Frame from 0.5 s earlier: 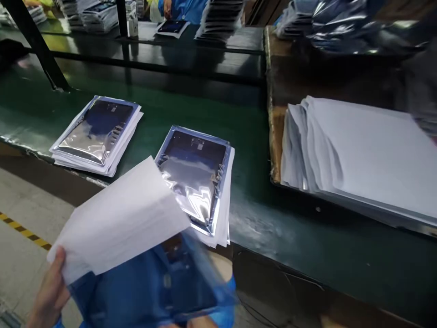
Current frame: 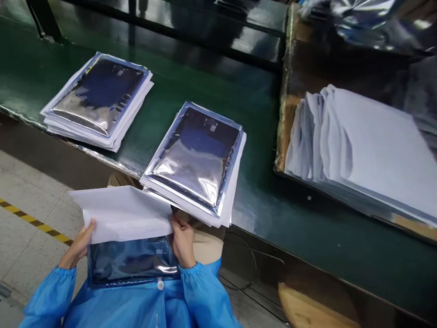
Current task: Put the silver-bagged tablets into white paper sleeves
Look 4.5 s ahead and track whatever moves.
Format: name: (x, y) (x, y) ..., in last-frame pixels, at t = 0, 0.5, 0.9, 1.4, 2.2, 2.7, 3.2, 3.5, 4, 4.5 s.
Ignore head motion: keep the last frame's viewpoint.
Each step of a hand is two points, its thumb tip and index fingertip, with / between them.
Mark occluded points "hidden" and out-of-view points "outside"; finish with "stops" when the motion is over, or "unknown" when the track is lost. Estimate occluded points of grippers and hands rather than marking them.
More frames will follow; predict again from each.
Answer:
silver-bagged tablet: (133, 260) (133, 276) (131, 268) (131, 272) (135, 270) (136, 271) (137, 276) (146, 261) (159, 238) (159, 238)
white paper sleeve: (126, 214) (129, 231) (129, 224) (124, 230) (129, 227) (128, 234) (129, 239) (131, 252) (124, 230) (119, 230)
left hand: (98, 217)/(100, 217) (92, 243)/(98, 247) (96, 231)/(99, 236) (85, 228)/(90, 230) (88, 245)/(90, 250) (86, 248)/(92, 252) (90, 234)/(94, 239) (90, 255)/(92, 262) (96, 235)/(100, 236) (98, 226)/(97, 222)
right hand: (170, 217)/(169, 214) (172, 240)/(171, 237) (161, 250)/(162, 241) (163, 264)/(162, 261) (163, 261)/(162, 257) (172, 249)/(170, 242) (165, 219)/(162, 218) (170, 240)/(167, 238) (172, 220)/(169, 215) (187, 237)/(185, 229)

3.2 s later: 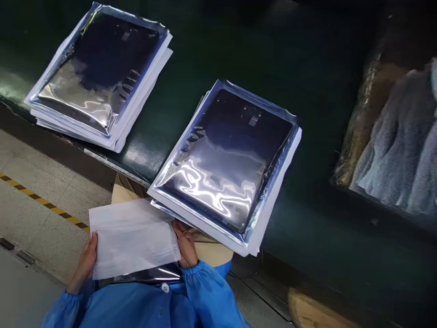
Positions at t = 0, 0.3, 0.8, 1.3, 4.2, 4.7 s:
silver-bagged tablet: (142, 277) (151, 264) (166, 242) (165, 237) hidden hidden
white paper sleeve: (135, 238) (136, 252) (129, 232) (124, 227) hidden hidden
left hand: (94, 232)/(99, 234) (96, 251)/(98, 256) (100, 233)/(106, 232) (102, 224)/(101, 218) unknown
right hand: (173, 220)/(170, 218) (178, 247)/(174, 241) (183, 230)/(179, 220) (198, 250)/(196, 238) unknown

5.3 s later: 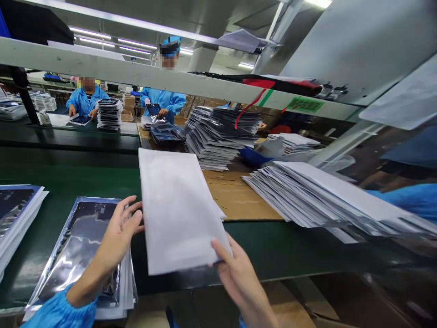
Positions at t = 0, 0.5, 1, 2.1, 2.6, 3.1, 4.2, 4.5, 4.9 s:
white paper sleeve: (181, 210) (189, 189) (194, 194) stops
silver-bagged tablet: (82, 251) (82, 251) (89, 245) hidden hidden (147, 312) (132, 314) outside outside
white paper sleeve: hidden hidden (80, 311) (100, 253) (100, 237) (97, 245) (81, 284) outside outside
left hand: (141, 210)/(138, 199) (58, 261)/(54, 260) (69, 249)/(68, 243) (78, 245)/(80, 235) (82, 272)/(92, 267) (60, 325)/(56, 323) outside outside outside
right hand: (211, 237)/(207, 229) (212, 200)/(213, 196) (122, 262)/(123, 251) unknown

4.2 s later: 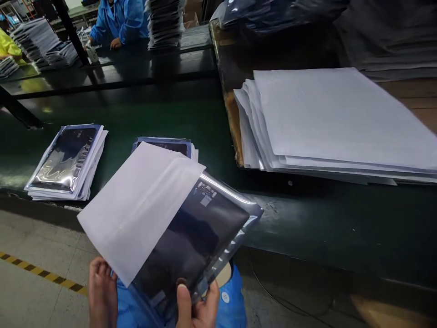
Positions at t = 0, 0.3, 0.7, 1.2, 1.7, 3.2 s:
silver-bagged tablet: (191, 241) (135, 282) (139, 320) outside outside hidden
white paper sleeve: (140, 208) (79, 245) (118, 269) (130, 292) (132, 291) (393, 40)
left hand: (103, 269)/(112, 264) (68, 285)/(71, 275) (98, 286)/(102, 279) (110, 308)/(113, 310) (103, 321)/(106, 310) (97, 226)/(110, 210)

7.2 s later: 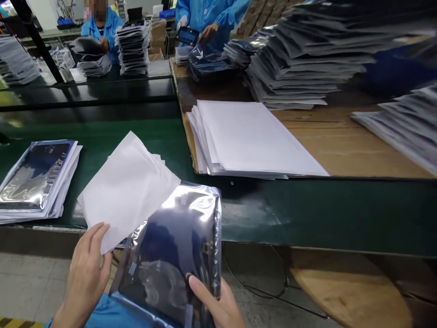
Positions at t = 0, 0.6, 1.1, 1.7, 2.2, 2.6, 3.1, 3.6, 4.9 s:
silver-bagged tablet: (174, 255) (172, 247) (165, 244) (169, 248) (134, 304) outside outside outside hidden
white paper sleeve: (124, 190) (120, 193) (114, 196) (105, 212) (81, 241) (102, 280) (125, 298) (121, 312) (70, 247)
left hand: (104, 246)/(108, 226) (103, 242)/(104, 232) (99, 253)/(100, 256) (100, 295)/(104, 297) (40, 297)/(58, 284) (77, 302)/(80, 297) (92, 325)/outside outside unknown
right hand: (191, 272)/(187, 264) (187, 262)/(187, 264) (178, 254)/(178, 253) (169, 266)/(169, 263) outside (156, 266)/(152, 263) (165, 287)/(165, 283) (164, 311)/(164, 297) (119, 292)/(120, 249)

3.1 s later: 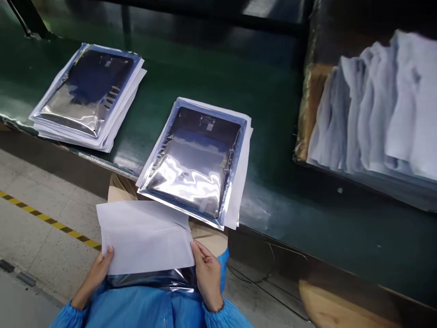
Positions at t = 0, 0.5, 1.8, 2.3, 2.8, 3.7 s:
silver-bagged tablet: (152, 279) (161, 279) hidden hidden hidden hidden
white paper sleeve: (145, 237) (144, 247) (152, 188) outside outside outside
silver-bagged tablet: (195, 161) (195, 161) (195, 161) (195, 161) (195, 161) (200, 149)
left hand: (114, 245)/(116, 247) (110, 276)/(111, 256) unknown
right hand: (191, 243)/(187, 239) (188, 262)/(185, 249) (252, 281)/(214, 212) outside outside (243, 176)/(239, 176)

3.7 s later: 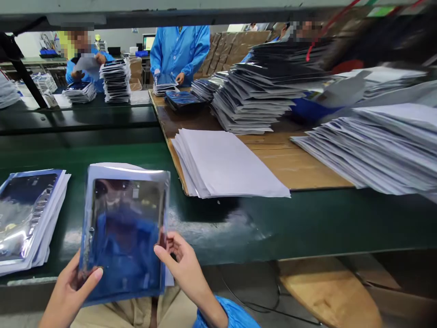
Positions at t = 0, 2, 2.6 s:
silver-bagged tablet: (125, 235) (181, 290) (176, 287)
white paper sleeve: (123, 171) (132, 225) (131, 228)
left hand: (103, 270)/(99, 256) (103, 283)/(108, 260) (98, 311)/(106, 315)
right hand: (155, 247)/(158, 244) (209, 295)/(208, 276) (197, 288)/(195, 271)

